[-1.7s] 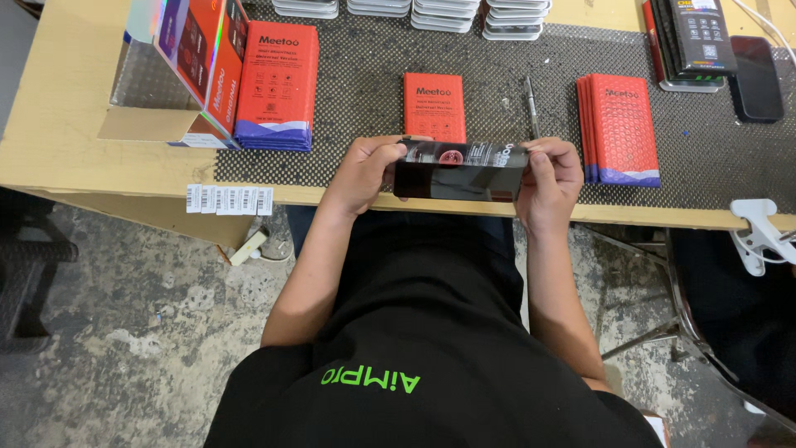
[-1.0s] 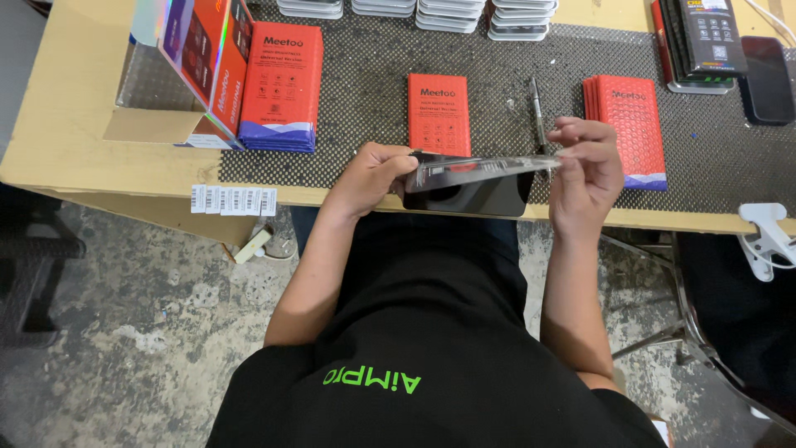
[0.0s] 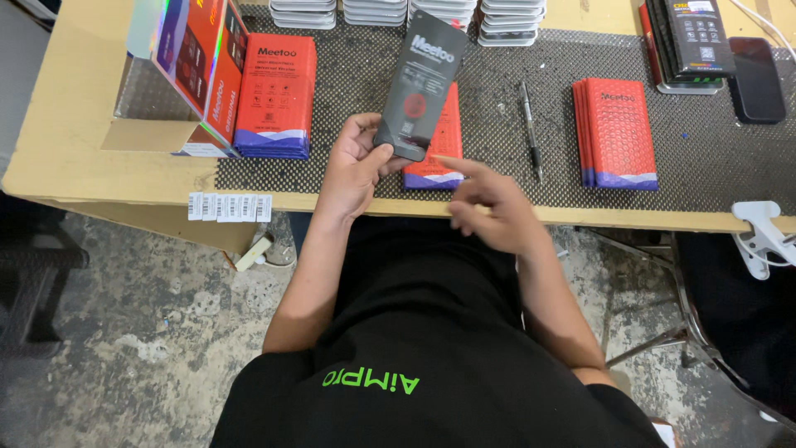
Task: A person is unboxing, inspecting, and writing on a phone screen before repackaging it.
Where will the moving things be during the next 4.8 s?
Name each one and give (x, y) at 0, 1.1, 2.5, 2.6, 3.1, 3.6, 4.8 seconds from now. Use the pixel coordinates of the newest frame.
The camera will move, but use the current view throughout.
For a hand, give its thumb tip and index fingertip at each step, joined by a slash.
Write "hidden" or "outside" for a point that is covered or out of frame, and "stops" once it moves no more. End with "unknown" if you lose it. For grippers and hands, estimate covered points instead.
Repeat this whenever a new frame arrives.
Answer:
phone screen with black front and yellow back: (420, 86) (438, 67) (464, 79) (464, 81) (459, 98) (449, 105) (441, 105)
left hand: (392, 147)/(382, 117) (425, 140)/(405, 99) (445, 150)/(432, 107) (444, 151)/(432, 109) (429, 115)/(425, 80) (448, 57)/(457, 40) (434, 55)/(443, 42)
right hand: (450, 205)/(443, 154) (459, 116)/(438, 98) (514, 96)/(466, 115) (510, 98)/(464, 113) (464, 130)/(461, 120) (453, 137)/(443, 128) (447, 135)/(436, 129)

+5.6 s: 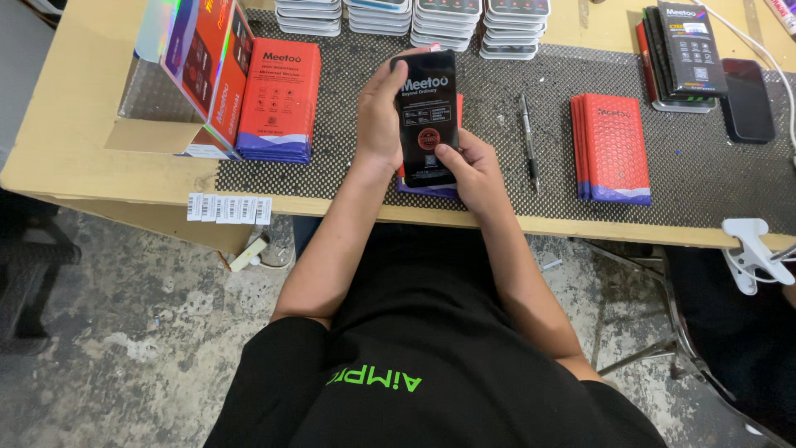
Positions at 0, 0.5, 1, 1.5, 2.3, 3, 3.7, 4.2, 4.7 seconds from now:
phone screen with black front and yellow back: (428, 119) (418, 130) (417, 134) (466, 100) (397, 86) (395, 100) (401, 103) stops
left hand: (405, 65)/(426, 55) (408, 76)/(420, 75) (416, 61)/(394, 101) (417, 127)/(424, 91) (406, 133)/(419, 111) (387, 132)/(407, 112) (384, 131)/(400, 113) (387, 133)/(404, 118) (397, 130)/(414, 132)
right hand: (439, 146)/(426, 138) (432, 159)/(423, 151) (428, 161)/(418, 152) (470, 132)/(463, 113) (420, 166)/(415, 133) (421, 175)/(410, 157) (423, 172)/(442, 131) (426, 168)/(443, 136) (426, 163)/(411, 150)

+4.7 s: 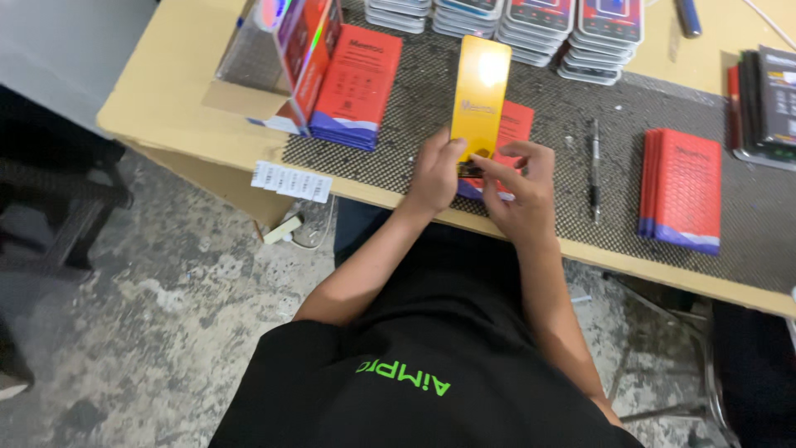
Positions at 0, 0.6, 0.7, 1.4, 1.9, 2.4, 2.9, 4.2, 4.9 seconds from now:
phone screen with black front and yellow back: (479, 103) (487, 111) (493, 114) (487, 141) (489, 125) (490, 138) (494, 144) (489, 149) (469, 133)
white barcode sticker: (261, 174) (261, 174) (261, 174) (261, 174) (261, 174) (261, 174) (261, 174) (235, 291) (472, 163)
left hand: (466, 134)/(483, 138) (477, 131)/(496, 140) (479, 136)/(494, 121) (472, 131)/(488, 118) (462, 137)/(471, 121) (481, 142)/(488, 139) (481, 147)/(488, 136) (472, 151)/(486, 151) (458, 133)/(476, 127)
right hand: (487, 171)/(477, 156) (486, 167)/(490, 148) (502, 166)/(499, 144) (503, 175)/(500, 146) (434, 221)/(418, 212) (306, 259)/(283, 226) (245, 231)/(244, 185) (281, 312)/(241, 301) (467, 161)/(494, 141)

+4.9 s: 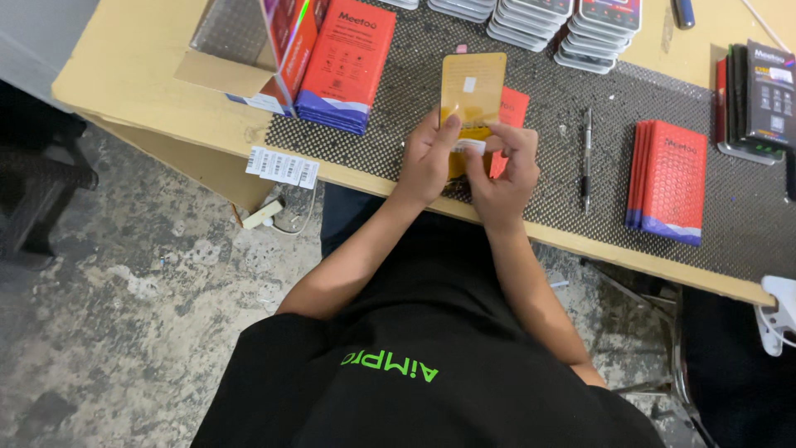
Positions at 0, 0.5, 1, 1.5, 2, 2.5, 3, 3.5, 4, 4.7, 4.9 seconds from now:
phone screen with black front and yellow back: (470, 115) (471, 114) (476, 115) (476, 128) (486, 139) (485, 140) (486, 139) (489, 145) (493, 150) stops
white barcode sticker: (470, 147) (474, 145) (477, 144) (467, 150) (473, 160) (477, 159) (479, 157) (479, 163) stops
black and clear pen: (587, 159) (587, 159) (587, 159) (587, 159) (587, 159) (587, 159) (599, 136) (567, 206) (554, 215) stops
left hand: (459, 114)/(477, 109) (459, 120)/(472, 101) (458, 124)/(474, 101) (455, 121)/(473, 108) (463, 127)/(484, 120) (472, 126)/(494, 124) (481, 128)/(490, 130) (477, 130)/(490, 129) (484, 131)/(498, 127) stops
right hand: (467, 144)/(495, 124) (464, 142)/(504, 123) (462, 140)/(512, 118) (480, 139)/(532, 108) (484, 150)/(532, 103) (587, 172)/(616, 149) (577, 164)/(586, 150) (510, 188)/(512, 185) (497, 186)/(506, 182) (490, 182)/(501, 183) (490, 182)/(501, 183)

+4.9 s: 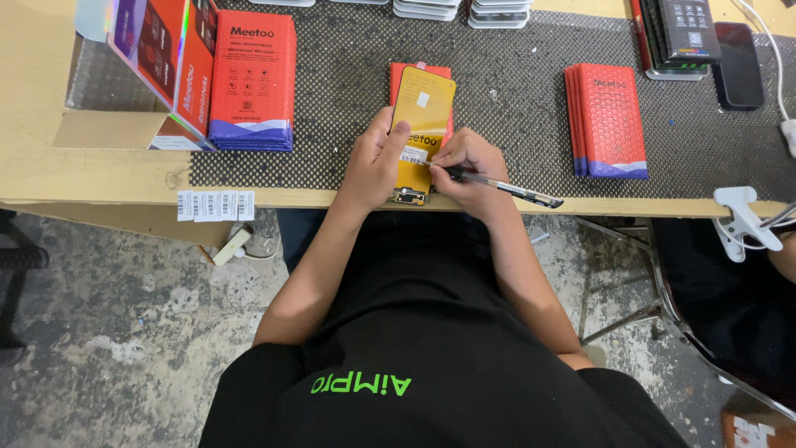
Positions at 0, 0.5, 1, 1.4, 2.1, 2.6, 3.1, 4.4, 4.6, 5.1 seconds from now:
phone screen with black front and yellow back: (419, 136) (418, 134) (417, 134) (416, 131) (401, 117) (435, 103) (536, 108) (559, 70) (559, 72) (550, 74)
red Meetoo bubble sleeve: (398, 97) (398, 97) (398, 97) (398, 97) (398, 97) (398, 97) (398, 97) (422, 151) (429, 161) (431, 163)
white barcode sticker: (413, 156) (413, 156) (412, 154) (412, 151) (409, 134) (442, 127) hidden hidden hidden hidden
black and clear pen: (493, 183) (493, 184) (493, 183) (507, 181) (548, 104) stops
left hand: (406, 120)/(419, 114) (405, 121)/(419, 113) (405, 122)/(419, 114) (404, 118)/(419, 112) (393, 122)/(398, 93) (436, 142)/(439, 88) (480, 149)/(479, 99) (438, 193)/(428, 96) (440, 198)/(446, 105) (440, 199)/(453, 109)
right hand: (427, 166)/(439, 165) (429, 167)/(439, 164) (428, 166)/(439, 166) (440, 161)/(449, 165) (493, 157)/(499, 139) (445, 165)/(456, 122) (523, 134)/(529, 119) (536, 95)/(557, 71) (539, 98)/(563, 66) (525, 100)/(550, 75)

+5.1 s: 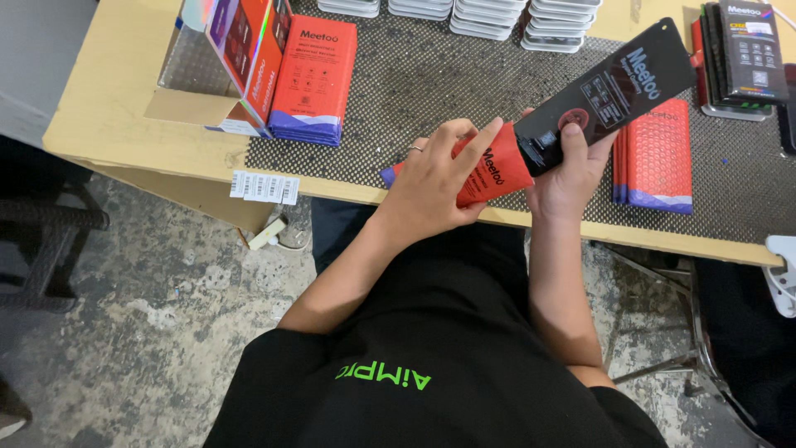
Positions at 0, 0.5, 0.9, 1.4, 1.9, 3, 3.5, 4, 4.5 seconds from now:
phone screen with black front and yellow back: (599, 100) (508, 132) hidden hidden hidden hidden hidden hidden hidden
red Meetoo bubble sleeve: (470, 172) (468, 156) (530, 127) (703, 146) (672, 146) (669, 143) (660, 148) stops
red Meetoo bubble sleeve: (315, 78) (315, 78) (315, 78) (315, 78) (315, 78) (315, 78) (315, 78) (315, 78) (349, 98)
left hand: (474, 209)/(499, 123) (482, 194)/(477, 100) (546, 154)/(507, 49) (623, 220)/(659, 159) (621, 209)/(644, 166) (624, 201)/(639, 184) (601, 203)/(622, 195) (378, 138)/(352, 94) (365, 140)/(341, 98)
right hand: (571, 122)/(600, 100) (520, 154)/(521, 122) (496, 213)/(510, 163) (691, 186)/(739, 158) (664, 203)/(699, 162) (678, 212)/(691, 163) (697, 209)/(710, 174) (525, 187)/(512, 193) (494, 191)/(483, 191)

